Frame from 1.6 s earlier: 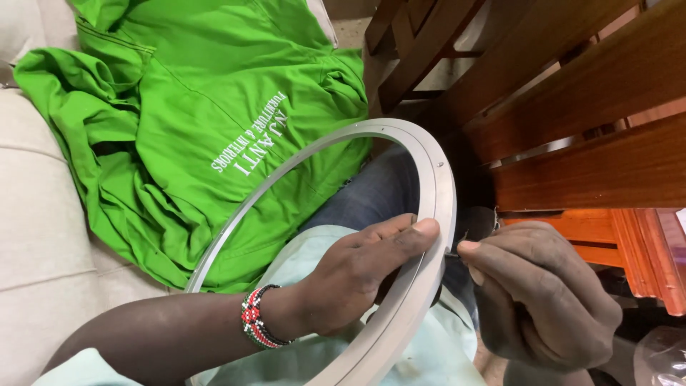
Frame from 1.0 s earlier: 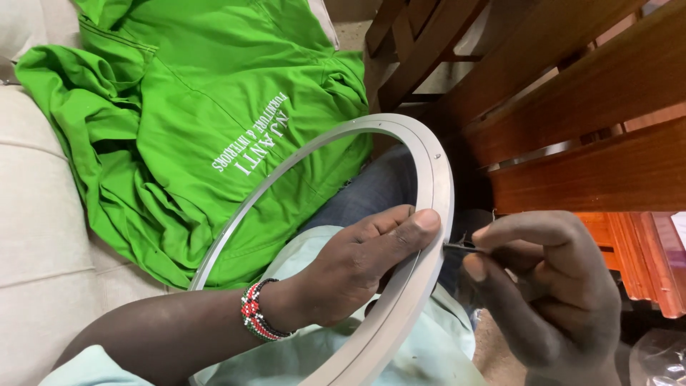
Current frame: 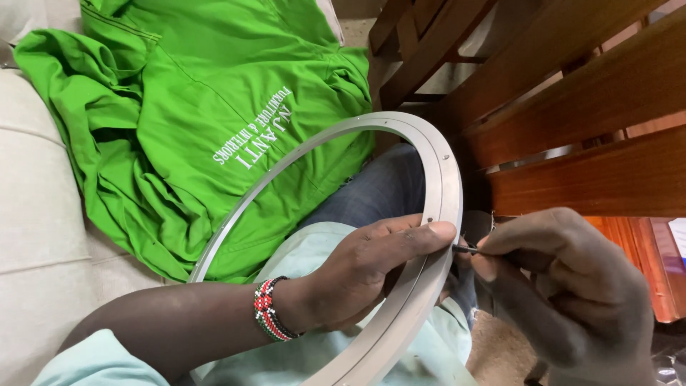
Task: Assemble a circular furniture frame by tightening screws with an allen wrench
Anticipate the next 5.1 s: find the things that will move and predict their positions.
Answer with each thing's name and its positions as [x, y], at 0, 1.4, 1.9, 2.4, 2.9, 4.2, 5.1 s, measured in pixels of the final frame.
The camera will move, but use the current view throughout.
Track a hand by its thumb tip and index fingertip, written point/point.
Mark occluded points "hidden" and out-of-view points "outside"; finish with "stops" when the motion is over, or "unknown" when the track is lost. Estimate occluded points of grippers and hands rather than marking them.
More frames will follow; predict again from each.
silver metal swivel ring: [442, 199] [447, 207] [440, 203] [435, 196] [434, 194] [429, 184] [432, 181]
black allen wrench: [471, 250] [481, 260] [483, 219] [483, 255] [479, 276] [471, 260] [470, 252]
left hand: [448, 226]/[445, 270] [462, 250]/[457, 262] [455, 249]/[461, 254] [446, 241]/[441, 256] [441, 218]/[441, 257] [430, 210]/[432, 250] [436, 209]/[428, 245]
right hand: [479, 265]/[484, 254] [480, 282]/[491, 266] [504, 209]/[498, 207] [475, 290]/[503, 271] [449, 341]/[477, 308] [435, 321]/[488, 319] [447, 326]/[470, 308]

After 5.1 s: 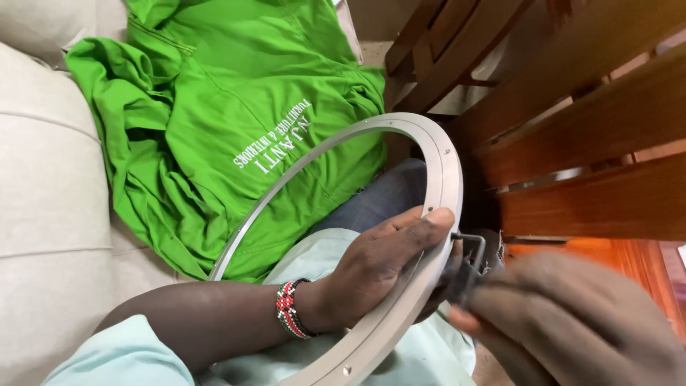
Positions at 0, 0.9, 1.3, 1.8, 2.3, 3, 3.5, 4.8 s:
silver metal swivel ring: [445, 190] [438, 191] [434, 200] [436, 179] [444, 181] [433, 170] [431, 171] [434, 178]
black allen wrench: [478, 255] [468, 246] [465, 241] [468, 244] [471, 232] [466, 193] [469, 197] [461, 224]
left hand: [447, 216]/[439, 250] [437, 213]/[434, 258] [442, 219]/[436, 253] [434, 200]/[429, 258] [439, 209]/[442, 265] [432, 193]/[415, 255] [412, 220]/[420, 211] [431, 209]/[431, 234]
right hand: [455, 323]/[477, 309] [476, 325]/[461, 283] [442, 185]/[466, 201] [466, 311]/[475, 299] [478, 290]/[460, 262] [489, 204]/[480, 214] [494, 207]/[499, 175] [443, 143]/[476, 156]

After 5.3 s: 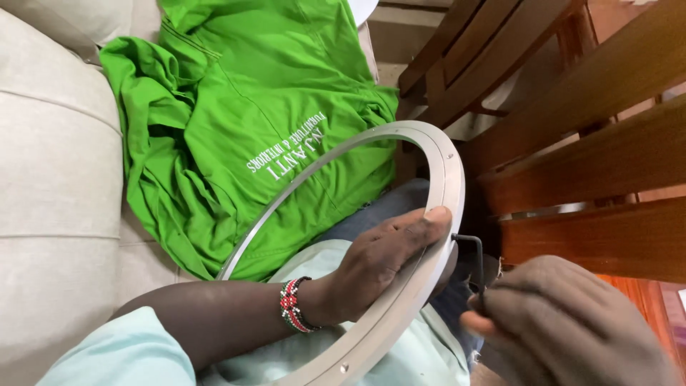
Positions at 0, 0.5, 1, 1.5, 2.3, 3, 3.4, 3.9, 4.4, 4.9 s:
silver metal swivel ring: [446, 191] [451, 201] [440, 189] [448, 203] [454, 203] [443, 194] [450, 197] [440, 195] stops
black allen wrench: [480, 259] [486, 236] [464, 257] [481, 236] [475, 265] [477, 254] [468, 247] [475, 245] [457, 248] [471, 250]
left hand: [435, 231]/[447, 239] [446, 225]/[431, 255] [438, 215]/[421, 252] [446, 230]/[420, 265] [449, 245]/[434, 256] [439, 226]/[417, 252] [447, 263]/[460, 255] [432, 223]/[407, 258] [431, 257]/[434, 237] [424, 225]/[407, 261]
right hand: [463, 324]/[475, 307] [483, 191]/[494, 211] [426, 317]/[462, 307] [478, 180]/[487, 206] [436, 294]/[473, 297] [480, 287]/[486, 299] [433, 258]/[463, 248] [490, 248]/[499, 267] [411, 242]/[458, 245] [485, 252]/[496, 272]

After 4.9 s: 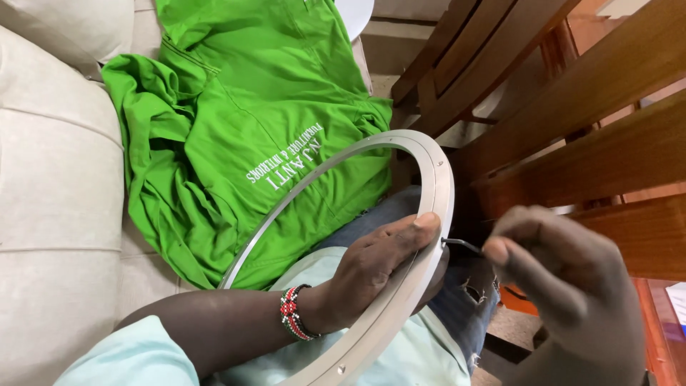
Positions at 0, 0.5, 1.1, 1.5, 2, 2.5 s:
silver metal swivel ring: [437, 197] [436, 198] [440, 195] [440, 208] [450, 211] [467, 225]
black allen wrench: [469, 247] [460, 261] [441, 236] [438, 237] [453, 228] hidden
left hand: [425, 225]/[409, 260] [419, 264]/[430, 227] [421, 223]/[410, 258] [409, 251]/[421, 245] [413, 262]/[397, 337] [328, 335]/[301, 344]
right hand: [483, 247]/[494, 267] [445, 325]/[461, 308] [468, 196]/[451, 165] [456, 204]/[436, 185] [462, 197]/[445, 178] [482, 146]/[464, 133]

